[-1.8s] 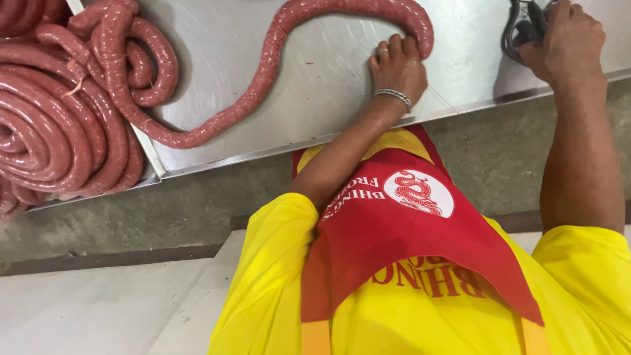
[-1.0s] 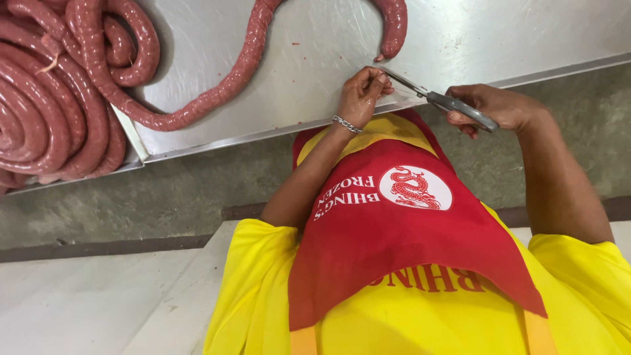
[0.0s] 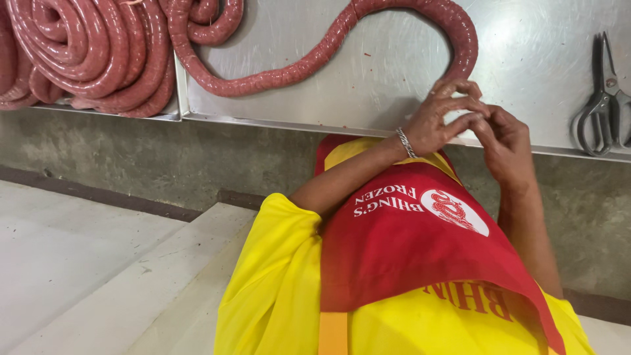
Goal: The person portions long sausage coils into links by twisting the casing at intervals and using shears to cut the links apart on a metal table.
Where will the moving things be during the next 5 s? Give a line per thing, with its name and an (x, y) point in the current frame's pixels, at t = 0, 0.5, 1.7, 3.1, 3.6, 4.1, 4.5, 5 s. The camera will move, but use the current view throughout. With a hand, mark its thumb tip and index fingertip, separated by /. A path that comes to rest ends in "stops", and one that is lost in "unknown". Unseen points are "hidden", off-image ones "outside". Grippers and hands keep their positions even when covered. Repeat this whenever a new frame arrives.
long loose sausage strand: (271, 79) (306, 89) (303, 110) (314, 114) (315, 119) (312, 118) (313, 116) (307, 110)
thin white string: (485, 110) (460, 110) (496, 160) (525, 175) (523, 161) (520, 147) (518, 135) (518, 129)
left hand: (474, 120)/(481, 112) (453, 105)/(462, 104) (414, 76)/(403, 55) (467, 124)/(465, 104) (463, 83)/(459, 107) (465, 86)/(461, 107) (463, 87)/(464, 104) (450, 57)/(456, 75)
right hand: (475, 120)/(470, 110) (490, 105)/(480, 81) (509, 98)/(562, 67) (532, 184)/(581, 173) unknown

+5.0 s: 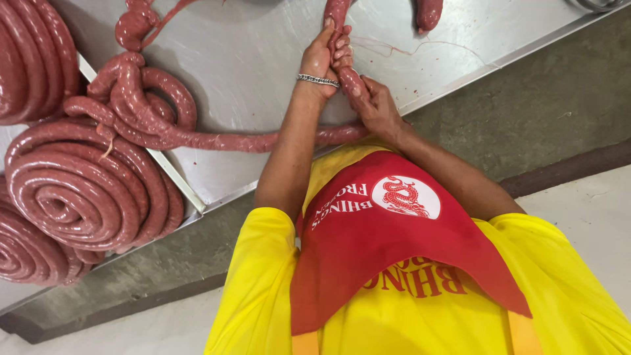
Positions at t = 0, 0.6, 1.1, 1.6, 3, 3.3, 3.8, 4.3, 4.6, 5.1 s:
long loose sausage strand: (256, 143) (267, 137) (274, 134) (278, 130) (267, 131) (269, 137) (264, 139) (262, 136) stops
thin white string: (434, 43) (445, 60) (390, 70) (455, 103) (388, 69) (409, 59) (508, 85) (502, 123) (415, 46) (420, 68)
left hand: (330, 18)/(347, 29) (321, 34)/(353, 43) (343, 42)/(360, 60) (358, 56)/(359, 48) (359, 60)/(363, 67) (365, 60)/(370, 68) (357, 57)/(362, 65) (357, 57)/(360, 65) (361, 56)/(371, 67) (356, 55)/(369, 61)
right hand: (351, 87)/(350, 93) (371, 74)/(378, 51) (416, 88)/(417, 81) (514, 100)/(504, 105) (415, 50)/(464, 4) outside (512, 103)/(508, 84) (529, 149)/(523, 147) (521, 93)/(531, 72) (373, 47)/(346, 13)

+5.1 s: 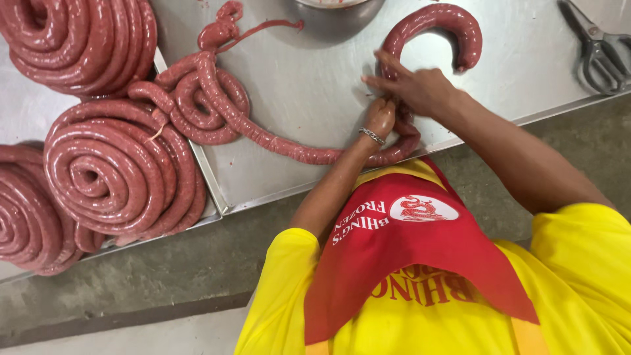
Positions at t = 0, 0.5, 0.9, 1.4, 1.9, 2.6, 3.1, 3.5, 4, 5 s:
black-handled shears: (597, 45) (597, 45) (597, 45) (597, 45) (597, 45) (597, 45) (597, 45) (597, 45) (612, 60) (437, 115)
long loose sausage strand: (301, 153) (300, 156) (301, 154) (307, 161) (303, 164) (297, 162) (292, 168) (318, 161) (308, 160) (314, 164)
thin white string: (453, 113) (456, 132) (495, 160) (536, 144) (538, 142) (540, 139) (572, 179) (616, 195) hidden hidden
left hand: (395, 98)/(405, 104) (407, 91)/(413, 96) (404, 101)/(408, 96) (406, 106)/(414, 95) (388, 99)/(398, 95) (385, 89)/(387, 92) (378, 86)/(375, 83) (424, 121)/(419, 115) (385, 104)/(393, 110) (378, 110)/(385, 118)
right hand: (414, 92)/(395, 63) (495, 159)/(491, 145) (548, 218)/(547, 216) (534, 153)/(539, 142) (414, 88)/(388, 68) (564, 175)/(558, 171) (567, 208)/(571, 204) (581, 212)/(594, 207) (609, 82)/(629, 56) (442, 127)/(455, 112)

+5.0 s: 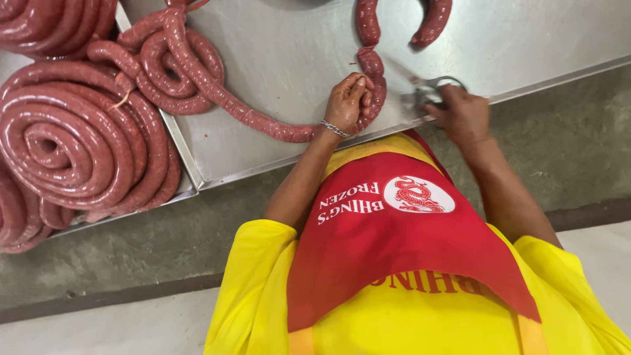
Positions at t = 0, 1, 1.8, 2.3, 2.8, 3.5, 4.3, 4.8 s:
black-handled shears: (426, 89) (598, 24) stops
long loose sausage strand: (291, 133) (297, 130) (297, 130) (296, 126) (290, 126) (323, 117) (301, 115) (298, 113)
thin white string: hidden hidden (439, 94) (451, 62) (463, 27) stops
left hand: (364, 80)/(371, 90) (376, 88)/(389, 90) (373, 98)/(379, 93) (371, 130)/(360, 96) (348, 134)/(347, 113) (316, 134)/(290, 126) (359, 104)/(343, 92) (359, 106)/(341, 83)
right hand: (430, 106)/(444, 90) (371, 124)/(359, 113) (446, 100)/(440, 93) unknown

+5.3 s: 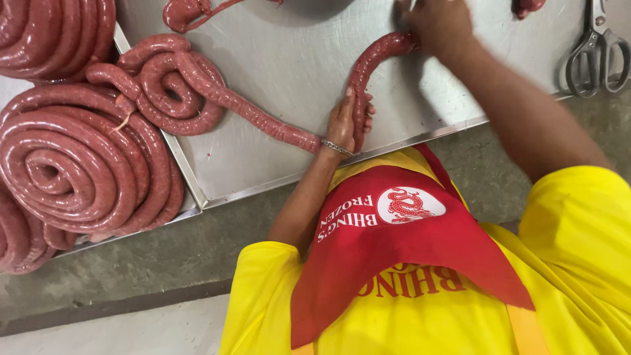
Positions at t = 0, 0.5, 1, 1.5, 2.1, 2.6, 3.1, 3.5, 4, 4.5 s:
long loose sausage strand: (357, 89) (370, 80) (389, 53) (337, 89) (325, 86) (330, 97) (317, 96) (310, 74) (313, 71) (328, 76)
thin white string: (471, 76) (471, 76) (471, 76) (471, 76) (471, 76) (471, 76) (471, 76) (471, 76) (413, 103) (348, 131)
left hand: (351, 90)/(369, 100) (369, 81)/(378, 98) (378, 36)/(400, 53) (310, 29)/(337, 44) (308, 59)/(339, 68) (295, 41)/(326, 50) (291, 50)/(320, 56) (294, 64)/(326, 68) (312, 73)/(328, 74) (333, 84)/(343, 92)

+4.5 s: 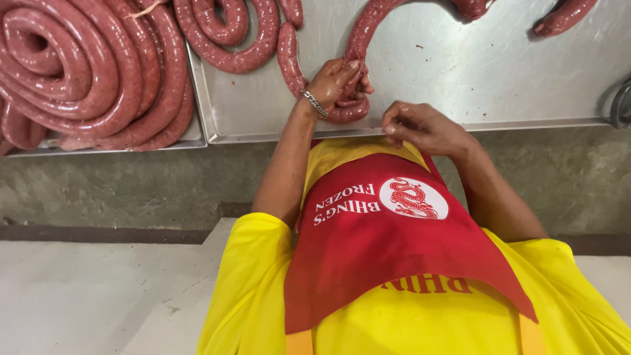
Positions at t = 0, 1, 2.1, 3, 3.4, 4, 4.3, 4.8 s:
long loose sausage strand: (355, 51) (349, 52) (342, 63) (333, 49) (340, 57) (338, 59) (340, 49) (335, 61)
thin white string: (380, 110) (419, 90) (479, 156) (517, 122) (520, 111) (524, 96) (523, 98) (544, 134)
left hand: (356, 61)/(363, 73) (351, 58)/(356, 74) (344, 73)/(343, 85) (335, 70)/(339, 77) (343, 76)/(346, 84) (347, 74)/(353, 81) (343, 74)/(346, 82) (335, 73)/(338, 80)
right hand: (382, 126)/(383, 127) (463, 122)/(459, 125) (500, 173)/(502, 166) (546, 127)/(565, 111) outside (414, 39)/outside (359, 50)/(332, 32) (507, 180)/(502, 174)

